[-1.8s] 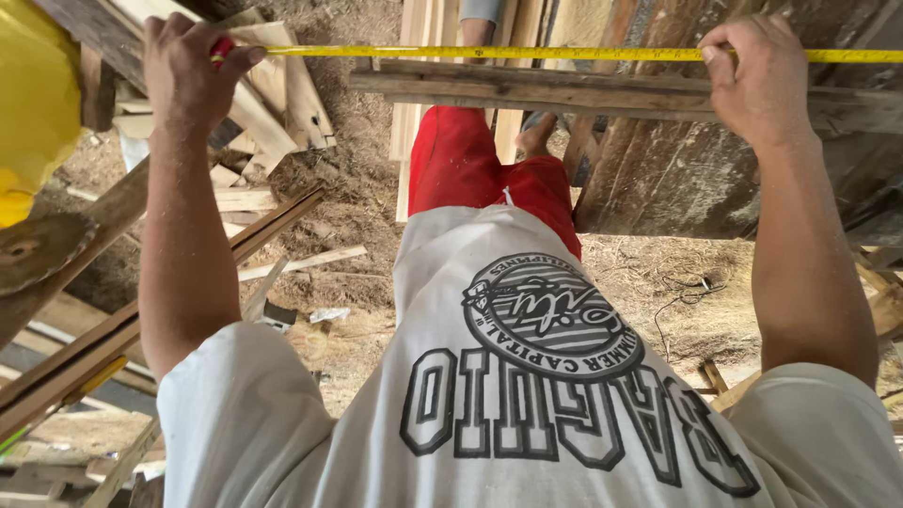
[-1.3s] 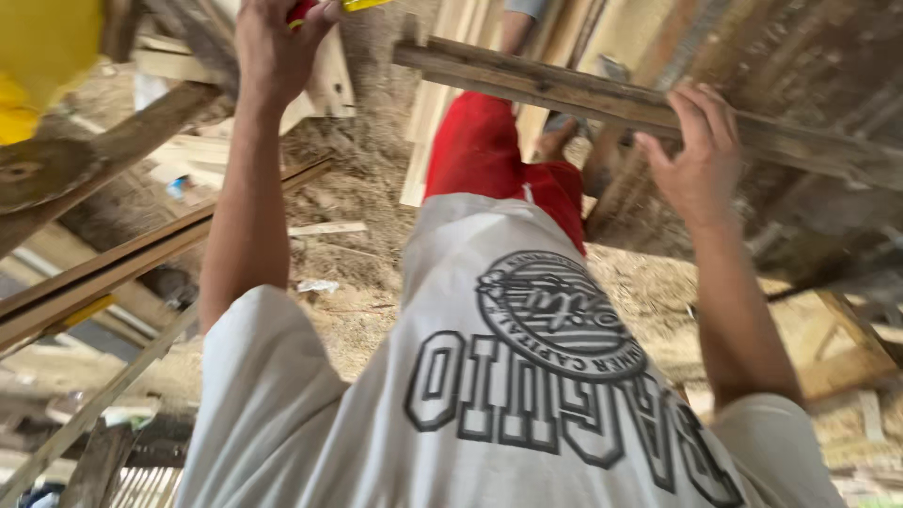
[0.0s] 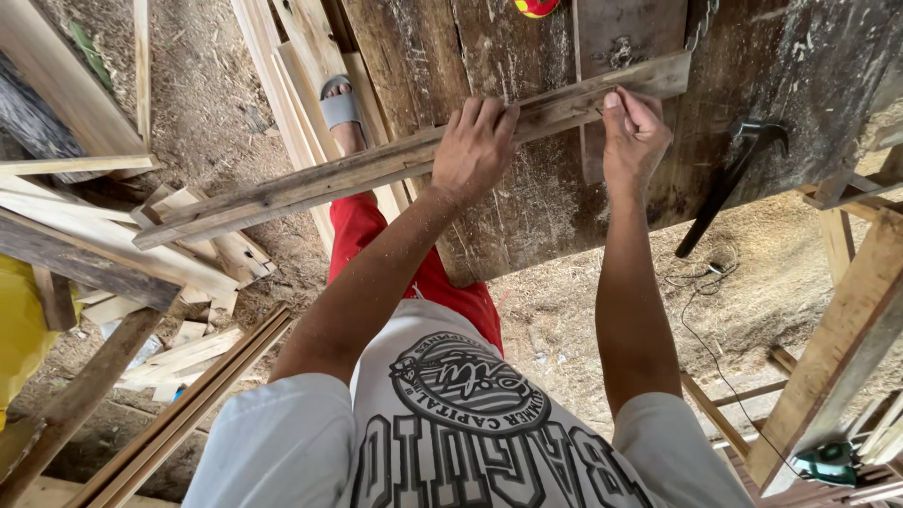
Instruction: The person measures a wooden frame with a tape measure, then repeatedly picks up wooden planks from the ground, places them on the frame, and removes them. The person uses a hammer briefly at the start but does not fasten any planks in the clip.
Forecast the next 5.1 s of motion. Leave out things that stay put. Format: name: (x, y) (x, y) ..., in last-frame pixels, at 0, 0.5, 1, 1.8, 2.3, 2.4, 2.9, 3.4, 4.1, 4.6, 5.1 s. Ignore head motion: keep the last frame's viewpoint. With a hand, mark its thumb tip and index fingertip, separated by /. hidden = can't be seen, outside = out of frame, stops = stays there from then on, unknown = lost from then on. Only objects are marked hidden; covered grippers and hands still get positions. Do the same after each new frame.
red and yellow tape measure: (536, 7) (536, 7) (536, 7) (536, 7) (536, 7) (536, 7) (536, 7) (536, 7) (536, 7) outside (400, 21)
black claw hammer: (727, 181) (727, 181) (727, 181) (631, 160) (580, 94) (599, 83) (560, 232) (581, 239) (489, 152) (500, 273) (404, 314)
dark wooden guide frame: (416, 152) (415, 158) (411, 157) (395, 149) (387, 157) (381, 142) (433, 43) (493, 111) (432, 116) (474, 152) (474, 152)
left hand: (513, 138)/(513, 105) (504, 138)/(510, 114) (503, 134)/(510, 109) (477, 79)/(455, 24) (482, 67)/(457, 11) (480, 56)/(455, 6) (529, 145)/(565, 49) (428, 93)/(440, 40) (420, 114)/(406, 78) outside outside
right hand: (611, 96)/(616, 87) (608, 105)/(613, 96) (618, 106)/(624, 93) (605, 146)/(591, 149) (555, 82)/(553, 86) (582, 78)/(576, 77) (542, 233)/(535, 232) (525, 249)/(516, 238) (475, 160)/(486, 167) (493, 252)/(488, 267) (405, 280)/(397, 294)

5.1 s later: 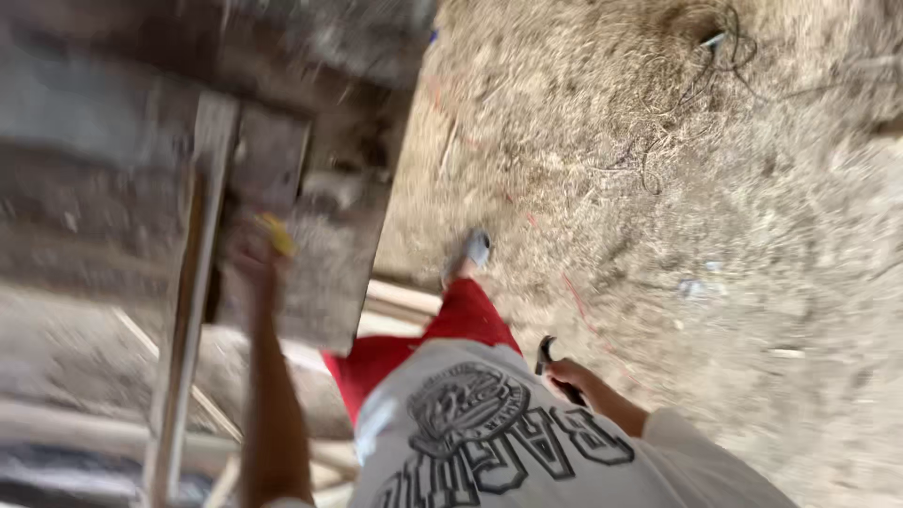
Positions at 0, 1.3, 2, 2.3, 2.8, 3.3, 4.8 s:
red and yellow tape measure: (274, 236) outside outside outside stops
black claw hammer: (560, 378) (520, 241) (646, 83) (652, 41) outside hidden hidden
thin red electrical wire: (576, 299) (576, 299) (576, 299) (576, 299) (576, 299) (576, 299) (422, 140)
left hand: (277, 234)/(254, 216) outside outside (430, 61)/(419, 66) (512, 218)/(521, 227) (519, 233)/(531, 234) (423, 211)/(421, 196)
right hand: (540, 350)/(549, 367) (492, 234)/(477, 243) (632, 144)/(637, 127) (684, 60)/(684, 49) (540, 10)/(525, 3) (463, 69)/(467, 66) (418, 151)/(419, 158)

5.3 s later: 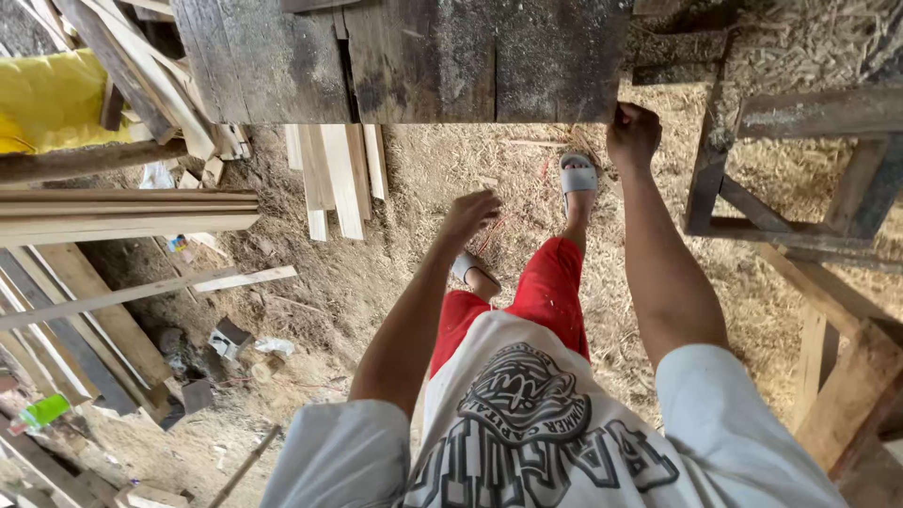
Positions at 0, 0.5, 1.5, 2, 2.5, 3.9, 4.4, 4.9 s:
long pale wooden plank: hidden hidden hidden hidden hidden (568, 125) (592, 238) (488, 263)
thin red electrical wire: (618, 113) (567, 102) (570, 135) (572, 154) (572, 154) (572, 154) hidden hidden
left hand: (495, 193)/(497, 187) (385, 285)/(384, 279) unknown
right hand: (615, 94)/(610, 109) (557, 103)/(551, 104) (717, 252)/(710, 260) (705, 276)/(702, 276) (710, 213)/(708, 210) (656, 268)/(679, 251) (594, 298)/(645, 276) (520, 382)/(572, 328)

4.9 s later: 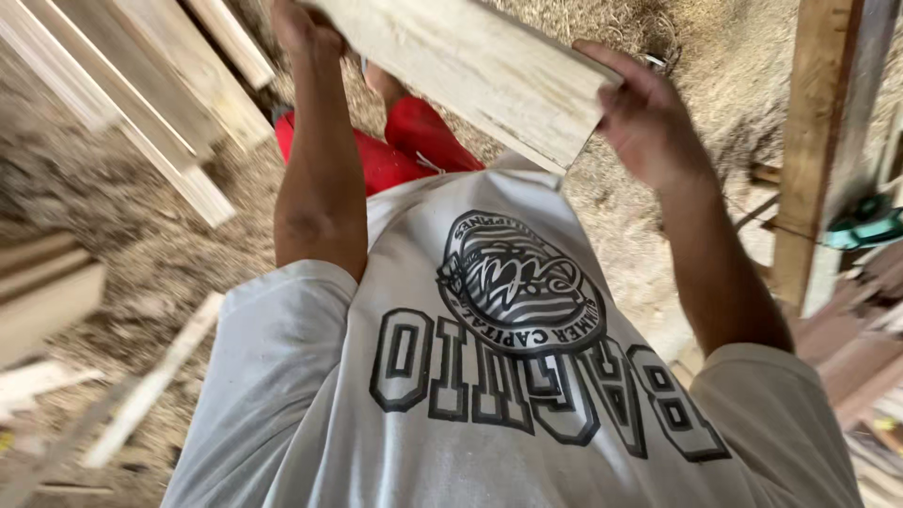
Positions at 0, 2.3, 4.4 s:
long pale wooden plank: (444, 56) (73, 44) (39, 24)
right hand: (581, 107)/(561, 50) outside unknown

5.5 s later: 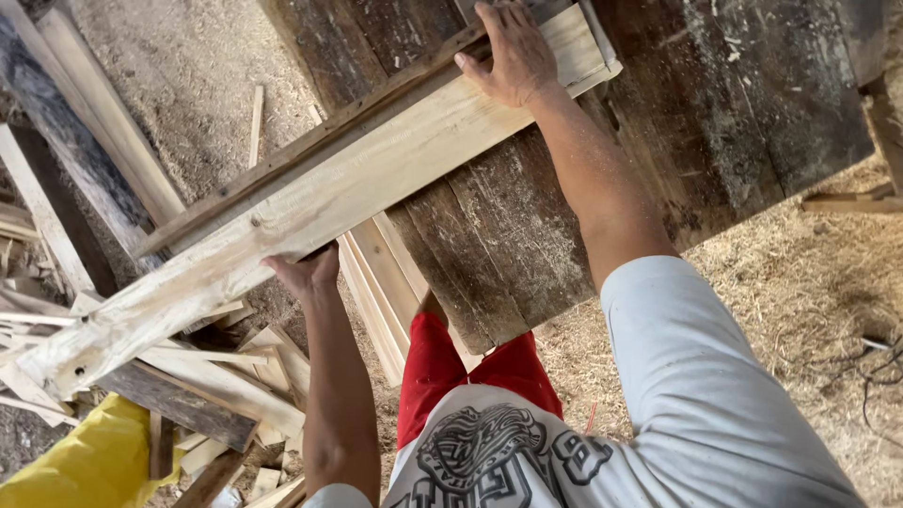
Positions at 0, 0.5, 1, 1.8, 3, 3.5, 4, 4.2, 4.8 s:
dark wooden guide frame: (346, 127) (342, 122) (428, 237) (464, 336) (464, 336) (464, 336) (464, 336) (464, 336) (422, 290)
long pale wooden plank: (325, 198) (318, 195) (395, 297) (224, 326) (536, 165) (543, 152) (514, 196) (460, 229) (447, 185)
left hand: (258, 261)/(287, 228) (255, 259)/(283, 228) (339, 335)/(362, 301) (20, 438)/outside unknown
right hand: (456, 54)/outside (452, 58)/outside (535, 176)/(553, 130) (454, 265)/(447, 241) (786, 32)/(756, 60) (770, 27)/(740, 74) (722, 104)/(768, 69) (604, 245)/(599, 178) (553, 188)/(544, 132)

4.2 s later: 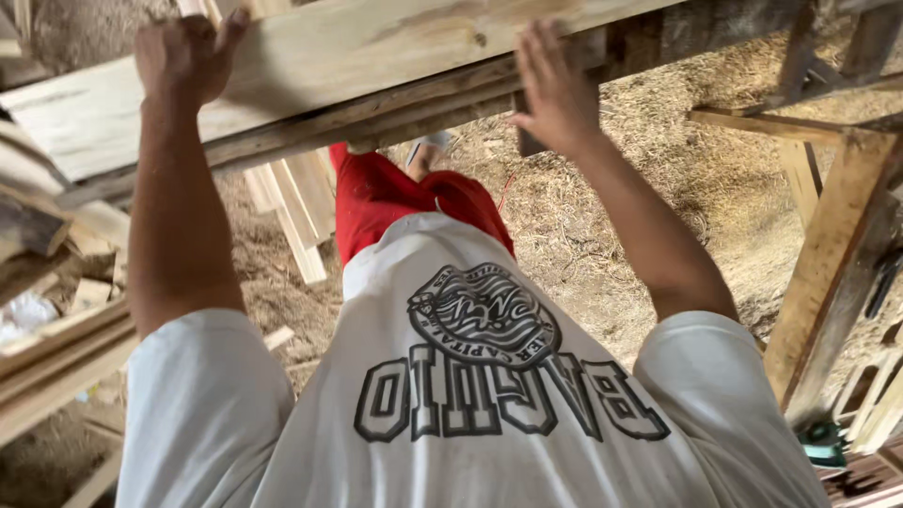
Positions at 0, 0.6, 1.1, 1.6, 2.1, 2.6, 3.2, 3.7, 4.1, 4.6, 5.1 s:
dark wooden guide frame: (346, 124) (303, 59) (310, 75) outside outside (320, 128) stops
long pale wooden plank: (367, 56) outside outside outside outside (346, 112) (347, 125) (300, 53) (381, 138) (339, 142) (415, 210)
short pale plank offcut: hidden hidden hidden hidden outside outside outside outside (762, 57) outside hidden
left hand: (238, 29)/(212, 64) outside outside outside outside (300, 91)/(262, 117) (290, 108)/(254, 131) (280, 18)/(220, 51) (309, 212)/(325, 244) (390, 234)/(425, 228) (467, 261)/(499, 259)
right hand: (515, 120)/(531, 40) (482, 39)/outside (490, 11)/outside outside outside outside outside (709, 3)/outside outside outside (198, 3)/(227, 3)

